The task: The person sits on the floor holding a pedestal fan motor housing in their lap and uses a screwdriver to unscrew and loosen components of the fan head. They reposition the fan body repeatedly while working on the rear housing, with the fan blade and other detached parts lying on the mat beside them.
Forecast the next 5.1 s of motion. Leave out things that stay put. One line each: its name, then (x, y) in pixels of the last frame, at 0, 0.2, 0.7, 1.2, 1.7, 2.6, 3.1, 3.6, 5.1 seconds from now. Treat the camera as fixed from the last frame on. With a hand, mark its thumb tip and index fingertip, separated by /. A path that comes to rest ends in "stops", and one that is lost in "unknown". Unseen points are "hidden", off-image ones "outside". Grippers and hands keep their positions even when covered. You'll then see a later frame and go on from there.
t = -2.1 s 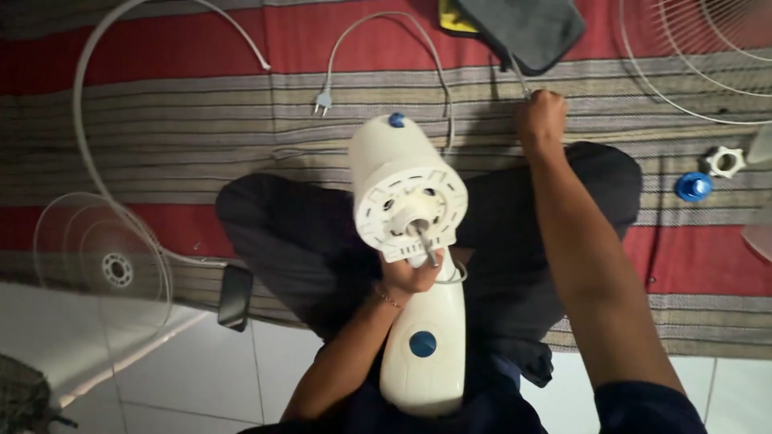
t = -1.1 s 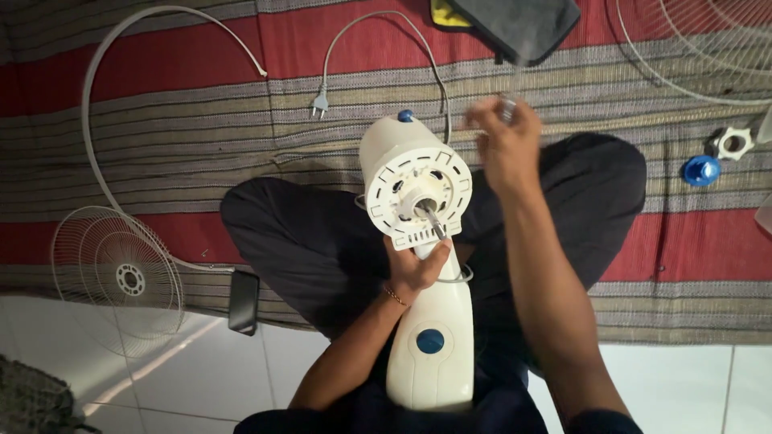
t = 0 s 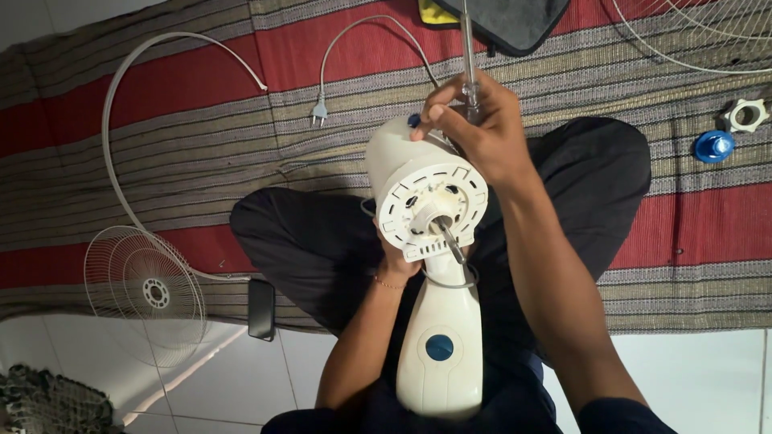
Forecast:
left hand: (422, 222)/(410, 186) (379, 199)/(422, 179) (381, 198)/(409, 168) (322, 231)/(376, 184) (355, 207)/(375, 182) (386, 208)/(411, 211) (350, 106)/(398, 115) (361, 95)/(408, 124) (336, 78)/(410, 106)
right hand: (432, 109)/(438, 107) (436, 109)/(442, 110) (502, 142)/(504, 138) (424, 206)/(421, 204) (439, 212)/(438, 212) (446, 208)/(448, 214) (452, 136)/(453, 134) (422, 117)/(422, 117) (341, 342)/(339, 313)

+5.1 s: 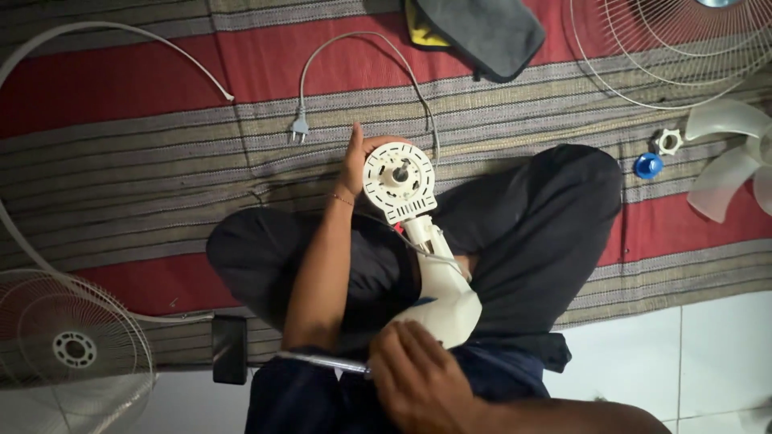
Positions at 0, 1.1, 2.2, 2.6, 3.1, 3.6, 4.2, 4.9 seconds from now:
left hand: (357, 100)/(429, 129) (512, 405)/(456, 302) (468, 381)/(437, 292) (439, 366)/(429, 298) (438, 396)/(417, 312) (432, 431)/(420, 376) (391, 392)/(389, 373) (394, 385)/(386, 359)
right hand: (386, 378)/(381, 348) (574, 364)/(572, 348) (452, 301)/(446, 290) (453, 300)/(450, 292) (452, 298)/(446, 293) (447, 299)/(439, 296) (450, 301)/(443, 297) (452, 305)/(443, 302)

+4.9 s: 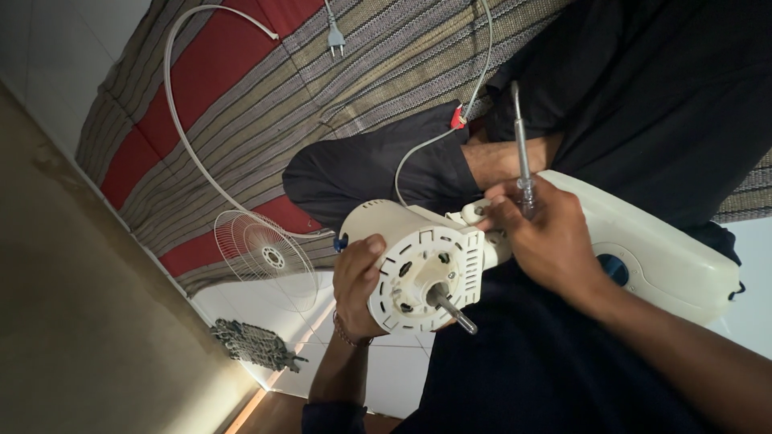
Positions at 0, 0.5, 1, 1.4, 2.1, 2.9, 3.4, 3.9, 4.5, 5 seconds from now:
left hand: (409, 285)/(372, 261) (405, 283)/(370, 259) (416, 285)/(374, 260) (408, 279)/(383, 248) (426, 274)/(388, 245) (421, 278)/(386, 245) (428, 294)/(371, 251) (429, 290)/(375, 249) (430, 290)/(379, 245) (428, 290)/(382, 246)
right hand: (498, 204)/(492, 201) (499, 201)/(497, 197) (448, 275)/(447, 263) (445, 298)/(413, 288) (423, 292)/(424, 259) (545, 305)/(499, 255) (645, 204)/(643, 154) (636, 162)/(613, 144) (664, 142)/(657, 114) (664, 133)/(654, 111)

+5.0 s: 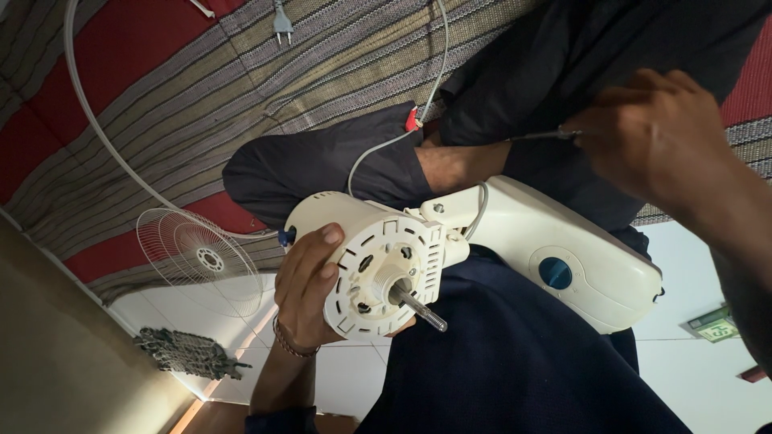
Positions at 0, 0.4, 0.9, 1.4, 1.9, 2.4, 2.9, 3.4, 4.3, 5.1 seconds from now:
left hand: (380, 298)/(331, 256) (374, 294)/(330, 256) (383, 300)/(330, 257) (387, 307)/(330, 257) (378, 295)/(331, 257) (412, 320)/(342, 255) stops
right hand: (595, 146)/(587, 125) (597, 140)/(584, 126) (585, 142)/(576, 125) (579, 146)/(567, 129) (587, 154)/(582, 134) (615, 248)/(586, 231) (537, 292)/(499, 267) (545, 280)/(514, 259) (544, 269)/(517, 256) (528, 314)/(503, 284)

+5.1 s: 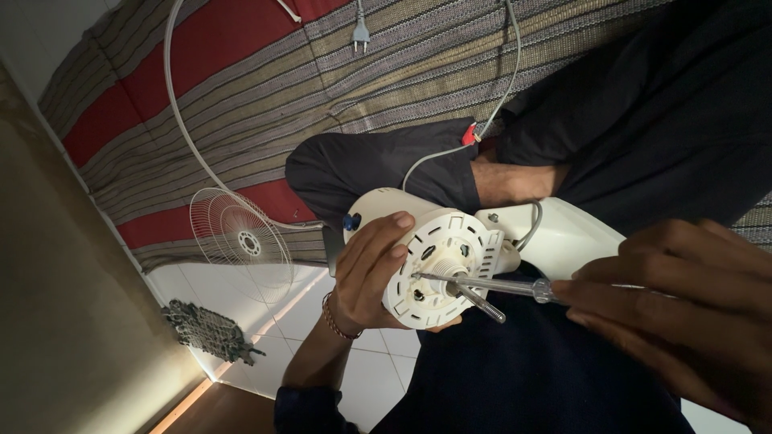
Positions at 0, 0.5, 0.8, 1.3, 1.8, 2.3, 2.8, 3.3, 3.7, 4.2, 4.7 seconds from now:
left hand: (456, 322)/(405, 245) (457, 322)/(404, 244) (451, 315)/(402, 244) (460, 315)/(403, 240) (458, 315)/(403, 241) (462, 315)/(406, 241) (463, 318)/(409, 238) (465, 317)/(414, 239) (470, 315)/(420, 232) (475, 311)/(429, 226) (478, 306)/(434, 221)
right hand: (581, 333)/(560, 298) (590, 355)/(559, 307) (575, 375)/(557, 313) (563, 368)/(550, 330) (557, 369)/(572, 322) (557, 379)/(555, 317) (566, 378)/(574, 328) (572, 361)/(578, 307) (587, 345)/(571, 306) (626, 327)/(605, 306) (594, 335)/(618, 305)

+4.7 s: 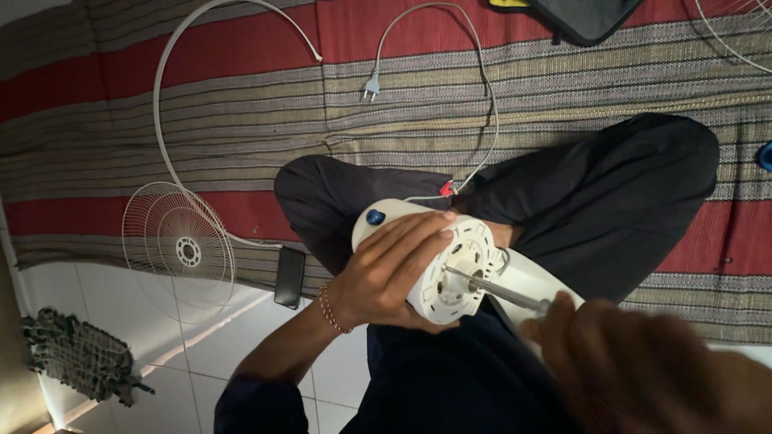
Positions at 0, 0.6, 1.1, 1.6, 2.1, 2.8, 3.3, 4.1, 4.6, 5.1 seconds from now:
small metal screw: (255, 230) (255, 230) (255, 230) (255, 230) (255, 230) (255, 230) (255, 230) (250, 227) (254, 229) (247, 209)
left hand: (460, 315)/(444, 230) (461, 314)/(445, 227) (463, 308)/(447, 222) (465, 309)/(449, 222) (465, 313)/(447, 221) (450, 300)/(433, 204) (439, 319)/(421, 199) (256, 228)/(249, 227) (261, 230)/(250, 224) (250, 196)/(246, 193)
right hand: (552, 342)/(575, 313) (568, 328)/(569, 283) (571, 321)/(587, 286) (569, 330)/(590, 302) (547, 329)/(575, 341) (540, 242)/(543, 237) (541, 274)/(556, 212) (582, 272)/(562, 258) (548, 281)/(563, 233) (483, 299)/(498, 263)

